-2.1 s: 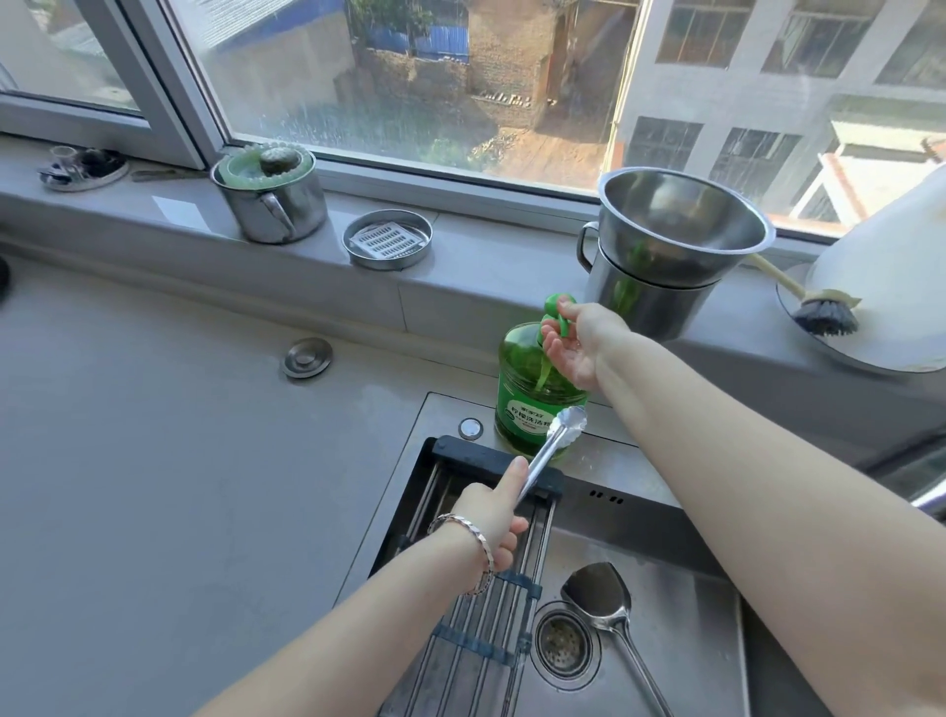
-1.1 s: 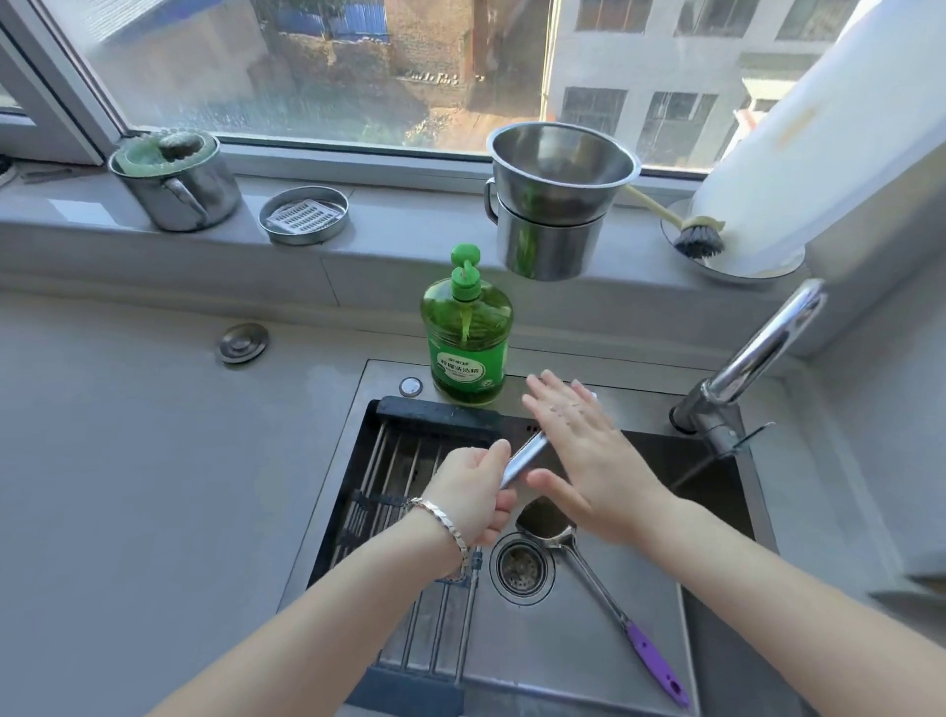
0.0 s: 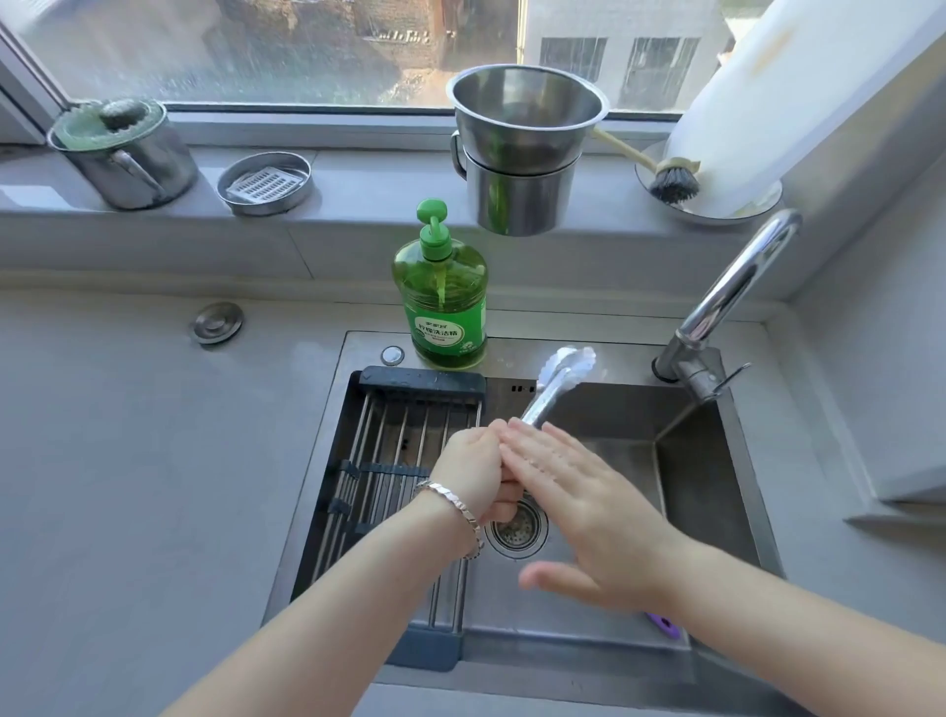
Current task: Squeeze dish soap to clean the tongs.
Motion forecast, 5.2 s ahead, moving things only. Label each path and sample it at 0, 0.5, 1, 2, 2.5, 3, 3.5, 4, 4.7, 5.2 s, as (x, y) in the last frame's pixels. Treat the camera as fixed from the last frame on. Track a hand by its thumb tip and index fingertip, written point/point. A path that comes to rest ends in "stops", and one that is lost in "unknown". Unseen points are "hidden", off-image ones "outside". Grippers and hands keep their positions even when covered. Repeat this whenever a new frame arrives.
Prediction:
steel tongs: (537, 411) (559, 416) (584, 461) (584, 469) (604, 485) (542, 456) (546, 456) (528, 475) (505, 445) (516, 446)
left hand: (508, 433)/(514, 451) (522, 415)/(536, 466) (568, 471)/(554, 513) (576, 473)/(561, 512) (602, 493)/(576, 499) (515, 386)/(535, 416) (522, 349)/(543, 392) (452, 351)/(491, 399) (450, 357)/(482, 387) (432, 377)/(467, 398)
right hand: (502, 516)/(506, 427) (529, 486)/(528, 429) (598, 401)/(584, 413) (580, 420)/(570, 427) (605, 399)/(589, 436) (557, 447)/(557, 512) (540, 449)/(556, 518) (521, 452)/(527, 511) (539, 465)/(537, 508) unknown

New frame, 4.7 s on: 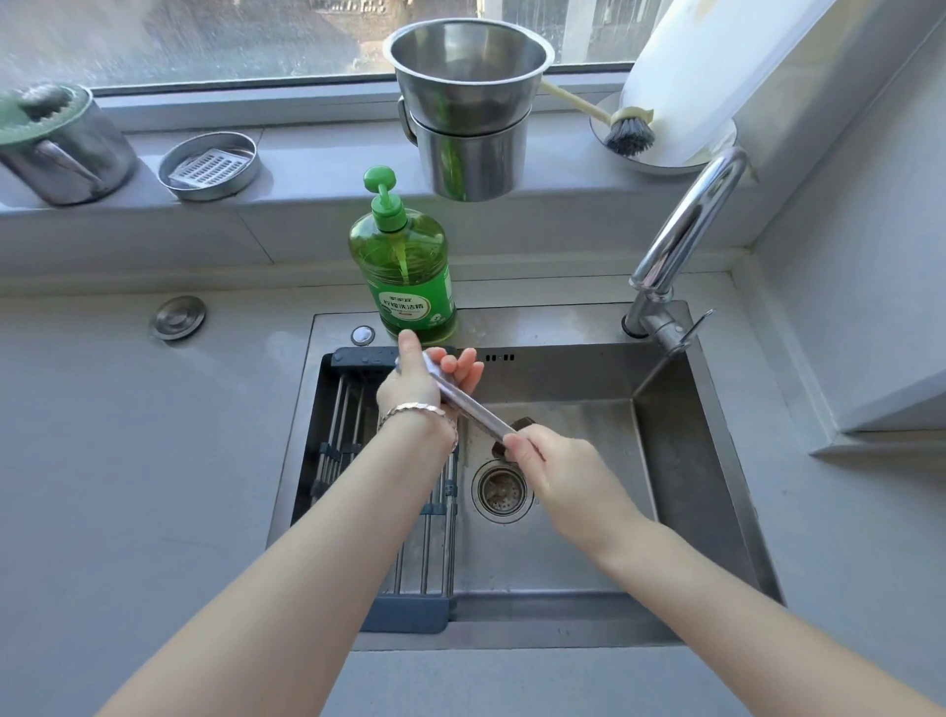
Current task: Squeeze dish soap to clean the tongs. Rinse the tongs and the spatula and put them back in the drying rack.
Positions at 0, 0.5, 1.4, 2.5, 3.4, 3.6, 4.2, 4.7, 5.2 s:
steel tongs: (470, 408) (483, 409) (474, 435) (564, 423) (598, 408) (596, 408) (600, 425) (608, 399) (617, 407)
left hand: (410, 326)/(443, 353) (394, 348)/(429, 365) (396, 407)/(422, 415) (526, 357)/(535, 366) (609, 333)/(576, 332) (606, 330)/(574, 332) (594, 340)/(567, 351) (537, 348)/(548, 349) (601, 330)/(617, 351)

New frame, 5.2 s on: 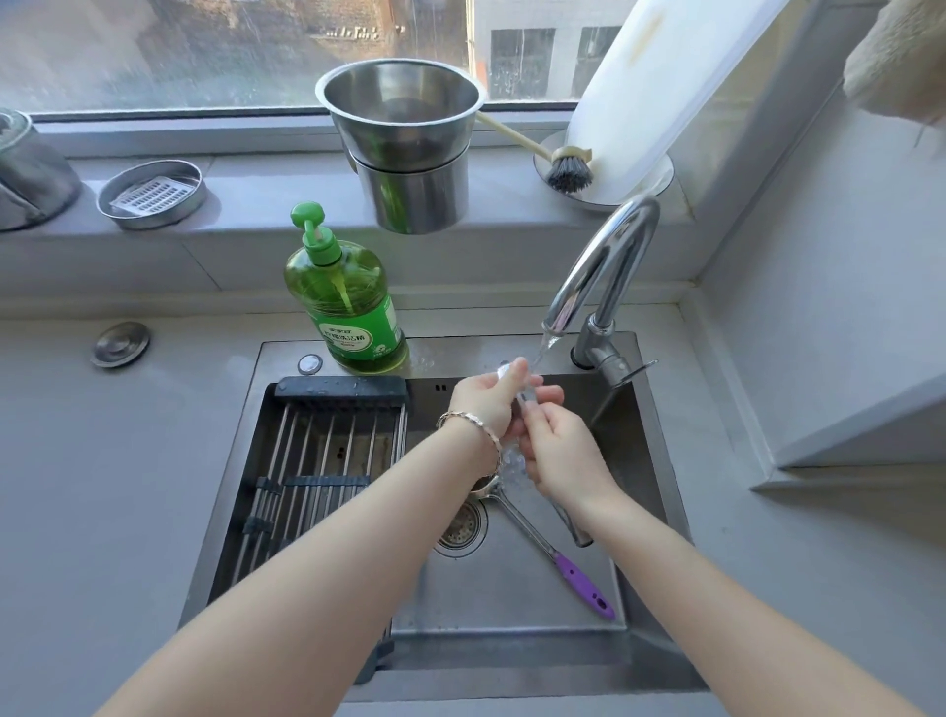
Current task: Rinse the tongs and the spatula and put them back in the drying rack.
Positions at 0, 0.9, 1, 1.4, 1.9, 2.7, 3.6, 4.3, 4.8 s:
steel tongs: (540, 448) (497, 405) (503, 404) (479, 387) (544, 439) (554, 447) (450, 375) (476, 430) (469, 421)
left hand: (527, 368)/(541, 390) (455, 350)/(469, 361) (488, 373)/(488, 380) (456, 371)/(464, 375) (494, 405)/(508, 430) (494, 347)/(505, 373) (368, 323)/(393, 343) (402, 407)/(433, 406) (408, 410)/(424, 405)
right hand: (523, 396)/(516, 434) (494, 404)/(487, 413) (488, 390)/(499, 421) (516, 394)/(501, 391) (498, 351)/(484, 368) (493, 386)/(485, 402) (515, 403)/(500, 404) (550, 418)/(542, 430) (514, 404)/(502, 413)

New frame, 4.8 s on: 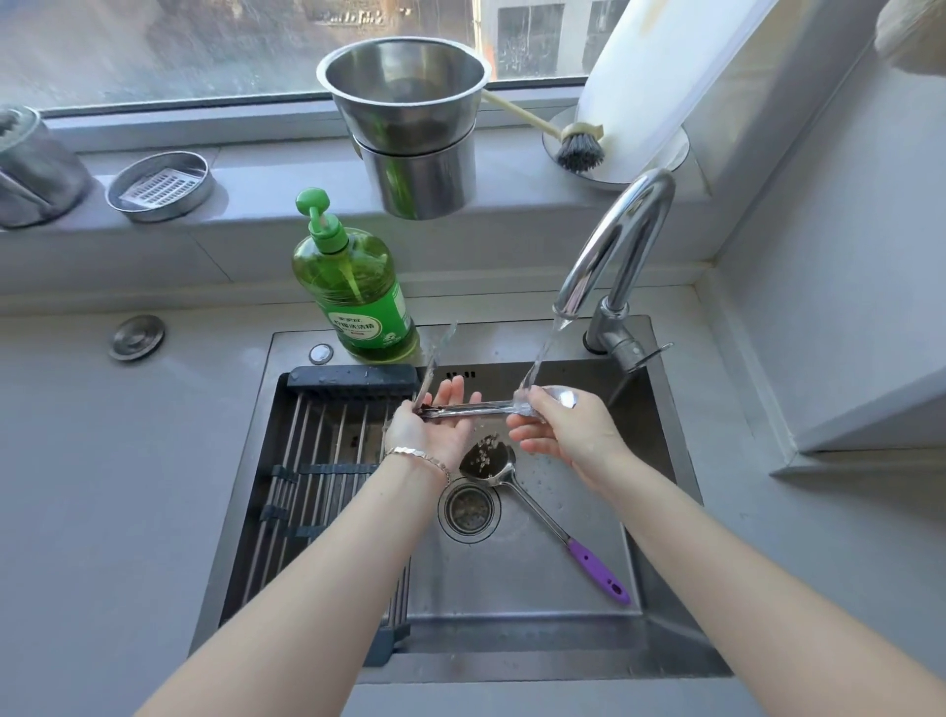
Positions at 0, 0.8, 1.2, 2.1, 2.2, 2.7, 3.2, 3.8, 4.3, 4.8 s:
steel tongs: (480, 408) (541, 436) (503, 444) (540, 410) (553, 408) (506, 408) (530, 419) (504, 487) (459, 539) (448, 527)
steel spatula with purple handle: (544, 517) (544, 517) (544, 517) (544, 517) (544, 517) (544, 517) (544, 517) (544, 517) (544, 513) (527, 505)
left hand: (419, 398)/(434, 392) (539, 432)/(551, 450) (496, 442)/(510, 464) (506, 404)/(489, 440) (523, 399)/(498, 425) (464, 403)/(467, 445) (527, 417)/(530, 430) (548, 419)/(535, 448) (477, 471)/(479, 478) (448, 465)/(426, 472)
right hand: (526, 390)/(513, 399) (611, 404)/(605, 417) (562, 415)/(561, 433) (544, 364)/(534, 391) (546, 382)/(541, 396) (491, 389)/(503, 389) (551, 365)/(570, 385) (575, 488)/(575, 486) (570, 532)/(557, 526) (536, 516)/(529, 516)

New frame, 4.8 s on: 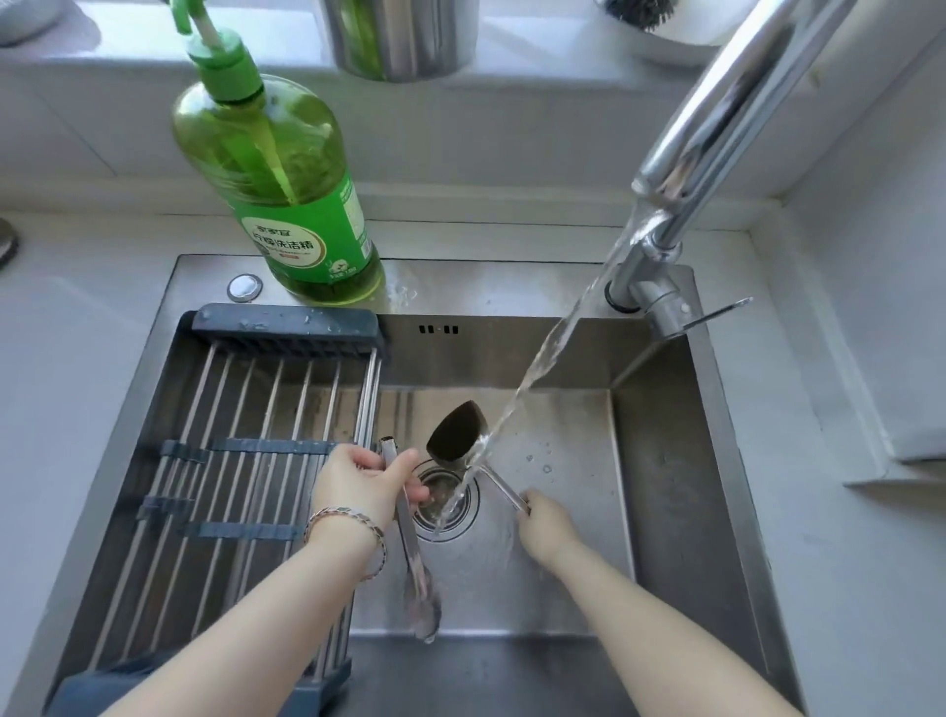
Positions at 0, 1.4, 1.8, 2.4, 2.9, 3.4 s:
steel tongs: (409, 540) (489, 523) (533, 513) (488, 429) (482, 422) (373, 415)
steel spatula with purple handle: (514, 500) (567, 512) (590, 515) (549, 423) (546, 393) (470, 369)
left hand: (414, 452)/(382, 461) (485, 256)/(474, 360) (541, 330)/(515, 355) (345, 233)/(376, 303) (353, 234)/(379, 296) (206, 253)/(266, 310)
right hand: (524, 513)/(515, 513) (579, 258)/(576, 339) (578, 233)/(562, 324) (485, 291)/(493, 353) (473, 278)/(512, 400) (495, 378)/(532, 433)

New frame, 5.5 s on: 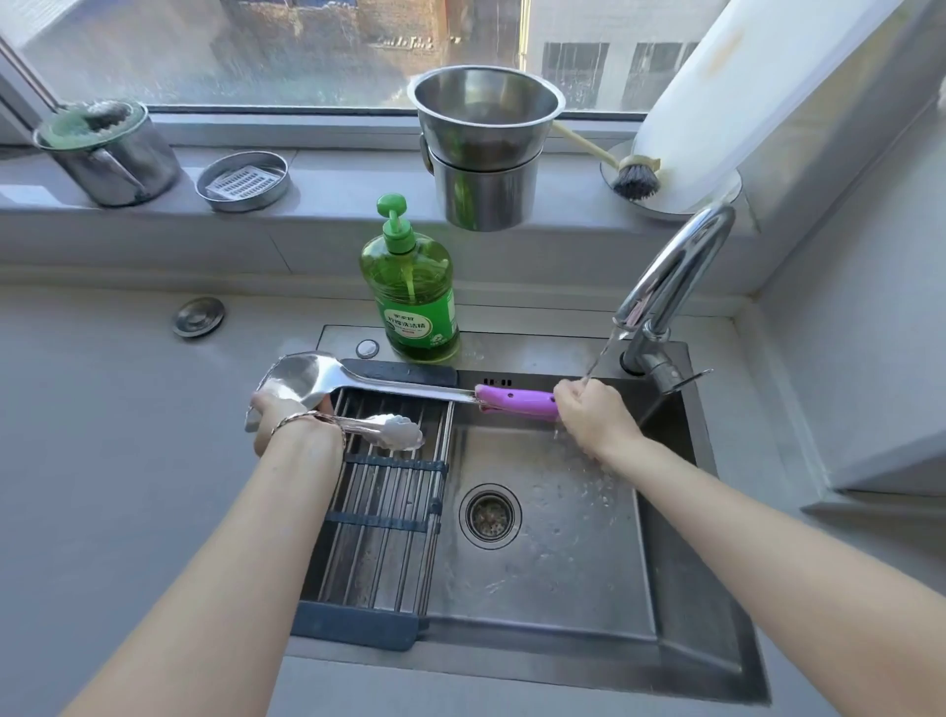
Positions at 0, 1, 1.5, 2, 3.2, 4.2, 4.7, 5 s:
steel tongs: (355, 427) (530, 492) (544, 505) (535, 521) (523, 510) (475, 468) (436, 433) (494, 446)
steel spatula with purple handle: (436, 392) (668, 451) (661, 516) (759, 535) (661, 432) (549, 414) (517, 385) (509, 387)
left hand: (265, 398)/(280, 383) (484, 369)/(525, 429) (545, 445)/(520, 435) (556, 406)/(538, 436) (473, 385)/(499, 414) (429, 324)/(449, 360) (379, 296)/(400, 325) (478, 343)/(490, 376)
right hand: (562, 381)/(563, 414) (619, 430)/(638, 440) (601, 480)/(599, 488) (588, 465)/(617, 487) (520, 485)/(518, 412) (546, 389)/(561, 439) (565, 421)/(558, 397) (543, 434)/(553, 413)

